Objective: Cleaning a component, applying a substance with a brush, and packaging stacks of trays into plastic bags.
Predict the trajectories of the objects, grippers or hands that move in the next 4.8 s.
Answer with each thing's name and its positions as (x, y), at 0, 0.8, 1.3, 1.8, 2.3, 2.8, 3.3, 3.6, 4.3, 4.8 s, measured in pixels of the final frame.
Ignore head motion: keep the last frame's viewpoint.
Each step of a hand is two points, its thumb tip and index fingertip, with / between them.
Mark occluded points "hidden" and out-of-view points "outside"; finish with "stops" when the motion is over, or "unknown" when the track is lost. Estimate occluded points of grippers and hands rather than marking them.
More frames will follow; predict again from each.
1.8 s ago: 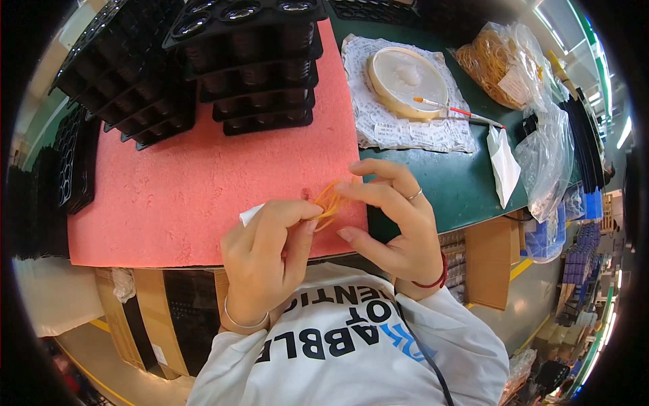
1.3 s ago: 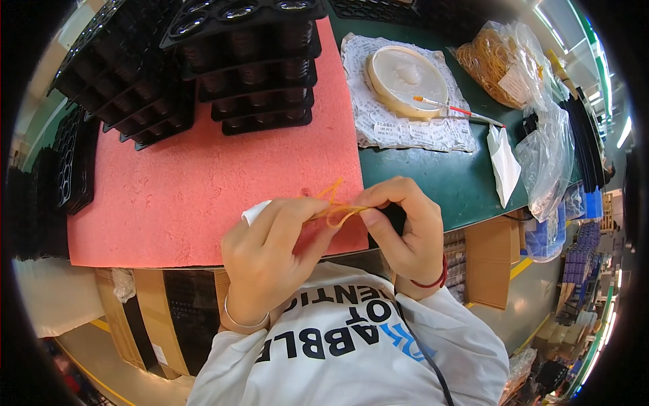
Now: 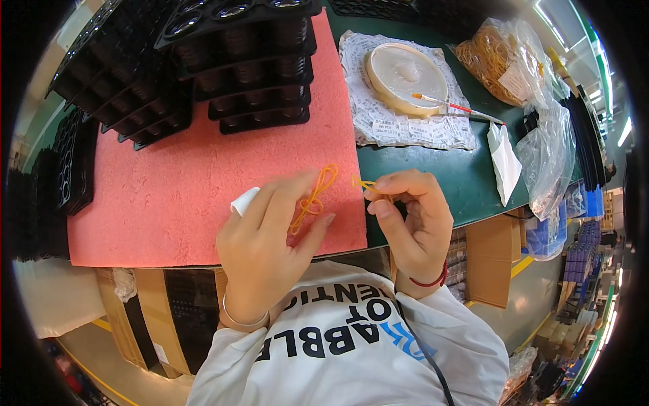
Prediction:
yellow rubber band: (369, 187) hidden hidden (373, 225) (375, 225) hidden hidden hidden hidden hidden
bunch of yellow rubber bands: (314, 198) (326, 192) (326, 193) (321, 189) stops
left hand: (313, 212)/(309, 177) (301, 206)/(302, 182) (298, 207)/(302, 183) (306, 218)/(313, 196) (314, 226)/(326, 205) (319, 222)/(326, 204) (318, 224)/(326, 205) stops
right hand: (377, 200)/(379, 187) (367, 217)/(369, 203) (360, 224)/(363, 207) (352, 232)/(355, 210) (348, 234)/(350, 215) (348, 238)/(349, 219) (347, 244)/(350, 224) (348, 239)/(348, 222) (350, 242)/(349, 228) (352, 246)/(349, 230)

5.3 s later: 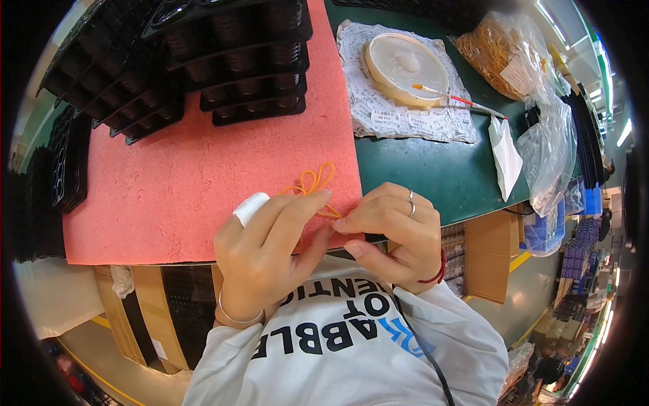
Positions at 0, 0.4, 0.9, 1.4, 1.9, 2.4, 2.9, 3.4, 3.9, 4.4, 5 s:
yellow rubber band: hidden hidden (373, 230) (349, 201) (357, 206) (365, 211) (334, 248) hidden hidden hidden (325, 243)
bunch of yellow rubber bands: (315, 182) (315, 182) (315, 182) (313, 192) (315, 183) (320, 190) (308, 193) stops
left hand: (315, 222)/(320, 196) (322, 221)/(322, 197) (316, 215)/(319, 199) (312, 221)/(303, 195) (320, 223)/(320, 198) (310, 216)/(311, 192) (343, 245)/(322, 208) (323, 239)/(312, 230) (282, 240)/(272, 227) (312, 242)/(313, 214) (311, 260)/(306, 253)
right hand: (346, 240)/(345, 224) (354, 222)/(355, 207) (346, 212)/(347, 200) (357, 207)/(362, 198) (334, 247)/(333, 237) (362, 219)/(371, 212) (346, 242)/(351, 237) (338, 252)/(344, 249) (310, 270)/(316, 263) (345, 264)/(336, 250) (381, 191)/(366, 195)

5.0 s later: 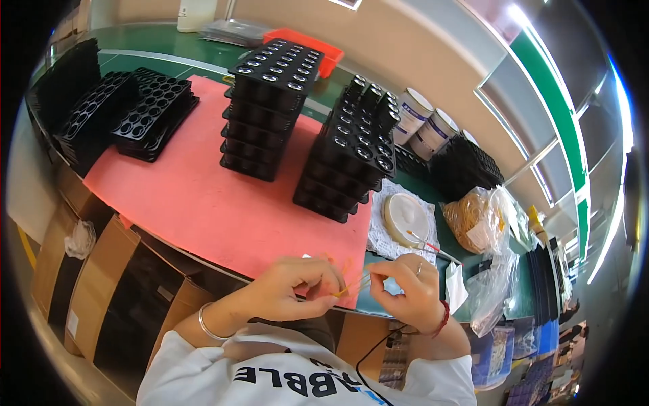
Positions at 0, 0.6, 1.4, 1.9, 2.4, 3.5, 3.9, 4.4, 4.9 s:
stack of black trays with lenses: (268, 110) (268, 110) (270, 103) (261, 95) (260, 97) (220, 140) (215, 160) (208, 159) (213, 150)
yellow rubber band: (342, 292) (356, 291) hidden hidden hidden (271, 226) (271, 236) hidden hidden
left hand: (330, 300)/(331, 294) (256, 207)/(231, 166) (281, 168)/(216, 132) (261, 160)/(214, 124) (263, 166)/(206, 120) (219, 216)/(165, 176) (216, 238)/(155, 195) (195, 236)/(162, 206) (202, 243)/(164, 204)
right hand: (378, 275)/(375, 271) (360, 285)/(358, 282) (286, 238)/(284, 233) (279, 221)/(278, 217) (279, 221)/(275, 217) (279, 222)/(277, 217) (282, 226)/(279, 222) (267, 190)/(265, 188) (267, 164)/(267, 158)

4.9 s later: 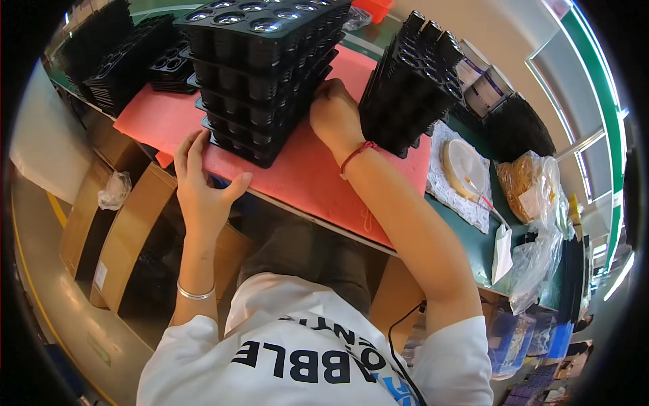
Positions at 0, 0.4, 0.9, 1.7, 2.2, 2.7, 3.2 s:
stack of black trays with lenses: (264, 71) (264, 82) (263, 86) (252, 97) (248, 97) (239, 102) (246, 91)
left hand: (246, 172)/(206, 131) (255, 176)/(208, 129) (260, 178)/(211, 134) (239, 183)/(196, 147) (225, 180)/(203, 160) (223, 182)/(194, 169) (221, 181)/(239, 202)
right hand: (321, 94)/(320, 89) (327, 82)/(326, 82) (326, 81)/(324, 79) (326, 81)/(321, 91) (328, 85)/(320, 90) (330, 83)/(321, 92) (322, 87)/(314, 93)

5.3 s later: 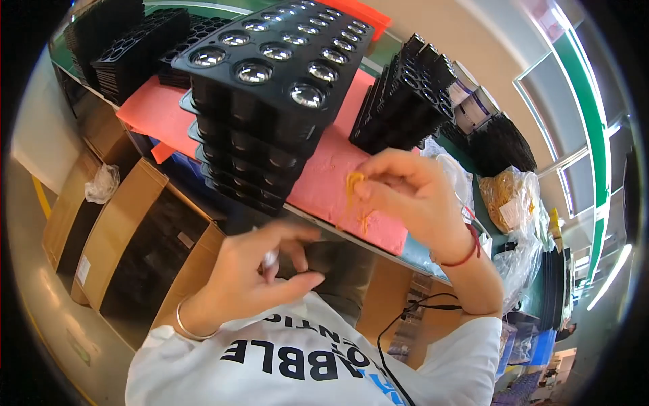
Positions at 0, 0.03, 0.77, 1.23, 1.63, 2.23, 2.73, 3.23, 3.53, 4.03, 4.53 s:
stack of black trays with lenses: (272, 101) (272, 101) (272, 101) (272, 101) (272, 101) (272, 101) (272, 101) (272, 101) (272, 101) (272, 101) (300, 87)
yellow rubber band: (353, 189) (349, 205) (322, 252) (424, 259) (250, 119) (291, 103) (280, 85) (283, 38) (334, 68) (296, 56) (314, 64)
left hand: (313, 283)/(310, 251) (320, 276)/(313, 238) (242, 257)/(264, 262) (300, 358)/(309, 337) (146, 244)/(181, 248) (253, 197)/(254, 216) (258, 204)/(259, 220) (259, 201)/(269, 210) (228, 196)/(236, 206) (214, 199)/(235, 215) (240, 202)/(262, 222)
right hand: (361, 184)/(351, 176) (360, 196)/(350, 188) (392, 239)/(375, 213) (443, 122)/outside (404, 106)/(245, 4) (394, 113)/(255, 33) (371, 142)/(218, 37) (207, 132)/(200, 21) (200, 30)/(227, 18) outside (336, 221)/(350, 194)

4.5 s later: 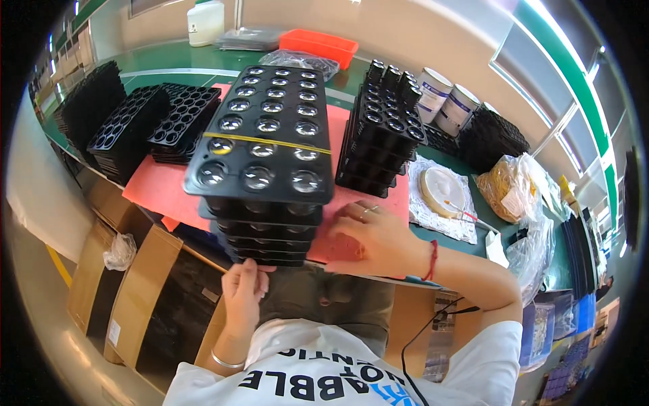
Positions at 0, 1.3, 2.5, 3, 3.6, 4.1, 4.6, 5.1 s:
stack of black trays with lenses: (266, 157) (272, 161) (278, 155) (286, 156) (279, 155) (273, 154) (260, 154) (253, 161)
yellow rubber band: (267, 141) (273, 137) (314, 115) (285, 130) (296, 135) (300, 129) (318, 112) (326, 105)
left hand: (246, 258)/(270, 271) (218, 152)/(222, 134) (228, 133)/(232, 114) (257, 111)/(260, 92) (196, 167)/(201, 144) (191, 184)/(197, 159) (197, 235)/(194, 207) (227, 256)/(204, 212)
right hand: (332, 259)/(342, 232) (319, 257)/(328, 223) (314, 259)/(331, 254) (280, 262)/(313, 261) (307, 258)/(330, 261) (320, 245)/(337, 245) (329, 204)/(342, 202) (323, 193)/(338, 192)

